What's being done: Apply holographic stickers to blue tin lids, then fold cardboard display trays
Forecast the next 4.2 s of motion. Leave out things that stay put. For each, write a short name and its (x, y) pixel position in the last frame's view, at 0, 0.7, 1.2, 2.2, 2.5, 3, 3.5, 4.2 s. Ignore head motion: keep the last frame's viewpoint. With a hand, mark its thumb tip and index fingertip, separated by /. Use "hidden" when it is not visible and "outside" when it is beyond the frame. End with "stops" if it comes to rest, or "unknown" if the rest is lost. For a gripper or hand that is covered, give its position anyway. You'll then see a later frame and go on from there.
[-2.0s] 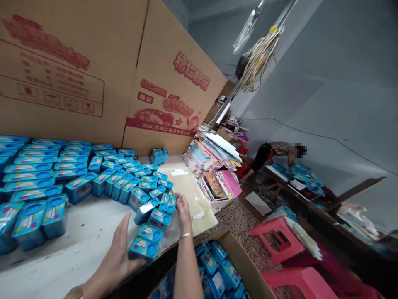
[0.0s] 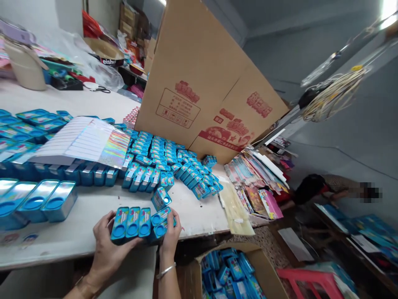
first bunch of blue tins: (140, 224) (99, 208) (97, 212) stops
second bunch of blue tins: (193, 180) (193, 180) (193, 180) (197, 177) (196, 181) (197, 186) (179, 199) (153, 203)
left hand: (138, 233)/(111, 211) (98, 218)/(25, 219) (139, 233)/(126, 203) (191, 173)/(184, 163) (199, 170)/(188, 166) (198, 179)/(194, 171) (205, 201)/(200, 199) (190, 196)/(189, 194)
right hand: (169, 213)/(168, 209) (137, 191)/(126, 192) (153, 208)/(152, 197) (206, 188)/(213, 181) (204, 190)/(212, 187) (196, 196)/(204, 182) (170, 204)/(184, 204) (189, 207)/(187, 198)

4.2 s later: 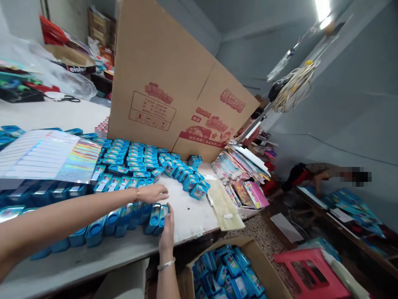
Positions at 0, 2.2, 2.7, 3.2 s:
second bunch of blue tins: (129, 216) (157, 221) (161, 222) (169, 217)
right hand: (170, 213)/(169, 204) (169, 211)/(177, 205) (175, 212)/(183, 207) (141, 211)/(142, 202)

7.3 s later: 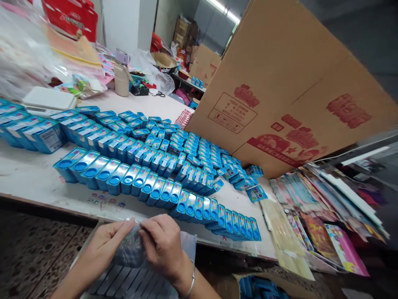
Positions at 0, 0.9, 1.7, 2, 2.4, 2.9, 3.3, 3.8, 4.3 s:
holographic sticker sheet: (137, 264) (139, 241) (151, 228) (151, 227) (150, 230) (150, 234) stops
holographic sticker strip: hidden (131, 231) (139, 226) (138, 224) (138, 223) (137, 237) (136, 246) (139, 242) (141, 240)
left hand: (137, 222)/(132, 239) (137, 211)/(140, 206) (146, 200)/(144, 212) (145, 198)/(143, 210) (146, 198)/(146, 205) (144, 214)/(149, 211) (145, 215)/(152, 213) (146, 213)/(152, 212) (149, 211)/(154, 211)
right hand: (142, 232)/(140, 228) (154, 212)/(152, 215) (153, 178)/(151, 181) (152, 177)/(151, 178) (152, 176)/(152, 172) (146, 222)/(145, 216) (147, 227)/(145, 220) (150, 223)/(147, 214) (152, 223)/(149, 213)

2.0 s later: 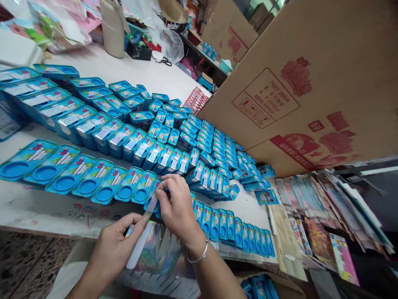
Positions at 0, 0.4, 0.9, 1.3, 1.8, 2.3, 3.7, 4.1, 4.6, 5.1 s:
holographic sticker sheet: (159, 264) (155, 262) (159, 285) (161, 293) (157, 293) (160, 289) (165, 281) (165, 273) (160, 281) (154, 293)
holographic sticker strip: (139, 247) (139, 240) (139, 272) (137, 289) (141, 284) (145, 279) (163, 213) (163, 208) (165, 206) (165, 205)
left hand: (149, 220)/(146, 232) (150, 215)/(149, 220) (149, 249)/(155, 237) (152, 254)/(159, 240) (153, 252)/(159, 239) (157, 247)/(161, 235) (166, 227)/(161, 247) (166, 220)/(164, 238) (163, 225)/(163, 233) (130, 254)/(139, 226)
right hand: (159, 190)/(158, 192) (158, 186)/(158, 181) (153, 266)/(152, 258) (156, 277)/(152, 266) (160, 272)/(156, 260) (162, 267)/(157, 254) (172, 203)/(170, 207) (168, 199)/(169, 201) (177, 194)/(173, 185) (141, 275)/(134, 267)

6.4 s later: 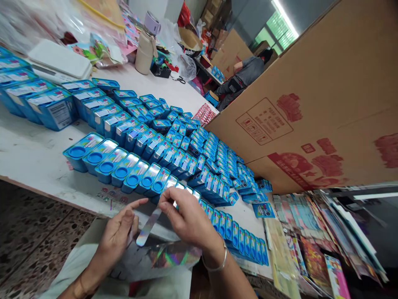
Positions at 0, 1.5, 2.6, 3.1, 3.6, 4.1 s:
holographic sticker sheet: (155, 259) (152, 271) (140, 258) (141, 256) (143, 259) (145, 258)
holographic sticker strip: (149, 226) (159, 183) stops
left hand: (134, 208)/(144, 200) (144, 207)/(142, 210) (152, 218)/(152, 230) (154, 223)/(155, 217) (158, 223)/(158, 215) (158, 222)/(157, 214)
right hand: (162, 203)/(163, 211) (167, 265)/(166, 242) (157, 246)/(155, 233) (157, 238)/(154, 228) (162, 242)/(156, 234) (162, 241)/(155, 233)

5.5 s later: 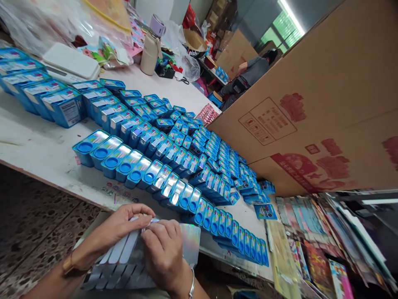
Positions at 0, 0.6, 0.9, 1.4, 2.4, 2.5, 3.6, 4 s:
holographic sticker sheet: (140, 256) (141, 257) (145, 242) (145, 225) (142, 255) (144, 255) (130, 224) (132, 222)
holographic sticker strip: (141, 241) (146, 227) (146, 186) (148, 176) (152, 176) (152, 176) hidden hidden
holographic sticker strip: hidden hidden (139, 232) (145, 217) (147, 246) (148, 247) (132, 178) (134, 175)
left hand: (151, 218)/(154, 219) (137, 206)/(154, 207) (148, 195)/(145, 209) (148, 184)/(148, 197) (157, 219)/(151, 236) (158, 220)/(154, 235) (131, 186)/(130, 202) (134, 182)/(134, 196)
right hand: (150, 238)/(142, 236) (157, 209)/(157, 215) (154, 175)/(153, 180) (155, 168)/(154, 170) (162, 229)/(155, 223) (164, 234)/(156, 223) (140, 167)/(139, 172) (139, 166)/(139, 168)

